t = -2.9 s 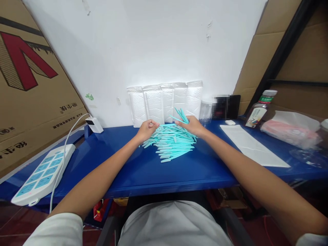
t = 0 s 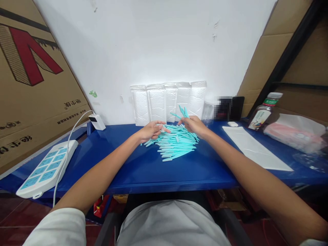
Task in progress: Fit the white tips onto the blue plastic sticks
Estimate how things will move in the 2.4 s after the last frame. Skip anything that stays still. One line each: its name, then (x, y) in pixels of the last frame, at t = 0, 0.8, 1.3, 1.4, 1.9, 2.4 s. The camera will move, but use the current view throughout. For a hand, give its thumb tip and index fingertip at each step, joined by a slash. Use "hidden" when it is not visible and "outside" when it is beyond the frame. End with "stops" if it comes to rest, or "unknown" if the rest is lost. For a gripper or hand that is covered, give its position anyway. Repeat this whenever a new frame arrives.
bunch of blue plastic sticks: (184, 114) (190, 116) (194, 126) (194, 128) (198, 111) (181, 117)
left hand: (167, 126)/(166, 125) (162, 122)/(159, 127) (158, 120)/(155, 124) (158, 120)/(154, 124) (162, 124)/(159, 126) (171, 131)/(171, 128)
right hand: (181, 119)/(179, 125) (185, 122)/(187, 124) unknown

